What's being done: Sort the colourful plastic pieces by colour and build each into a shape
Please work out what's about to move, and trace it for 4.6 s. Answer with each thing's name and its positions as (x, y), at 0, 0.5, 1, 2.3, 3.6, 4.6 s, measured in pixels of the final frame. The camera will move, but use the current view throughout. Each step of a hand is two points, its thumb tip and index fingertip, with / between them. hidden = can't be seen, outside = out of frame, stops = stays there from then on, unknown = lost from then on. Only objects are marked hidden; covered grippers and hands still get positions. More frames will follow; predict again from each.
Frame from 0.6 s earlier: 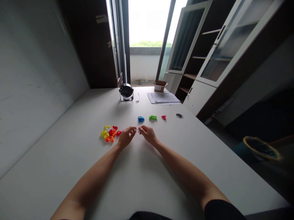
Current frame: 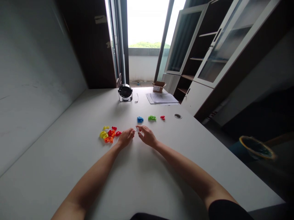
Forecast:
right hand: (139, 133)/(136, 127) (141, 136)/(139, 132) (142, 136)/(142, 133) (144, 130)/(143, 127) stops

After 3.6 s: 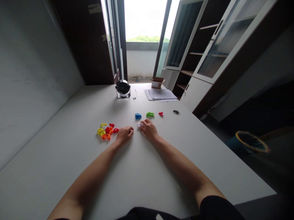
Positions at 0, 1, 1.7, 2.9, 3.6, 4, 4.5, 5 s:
small white plastic piece: hidden hidden hidden hidden hidden (108, 127) (121, 128) (136, 128)
left hand: (133, 131)/(134, 132) (133, 131)/(133, 132) (133, 131)/(133, 132) (133, 131)/(134, 132) (108, 125)/(107, 125) (107, 130)/(107, 127) (124, 124)/(123, 124) (136, 129)/(136, 127)

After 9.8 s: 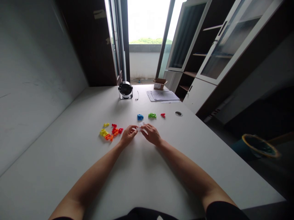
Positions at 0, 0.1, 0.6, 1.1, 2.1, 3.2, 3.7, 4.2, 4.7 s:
left hand: (138, 131)/(138, 128) (138, 131)/(138, 128) (137, 129)/(138, 130) (137, 133)/(138, 127) (138, 130)/(138, 132) (137, 129)/(136, 136) (135, 130)/(136, 131) (137, 132)/(138, 127) (138, 133)/(139, 126)

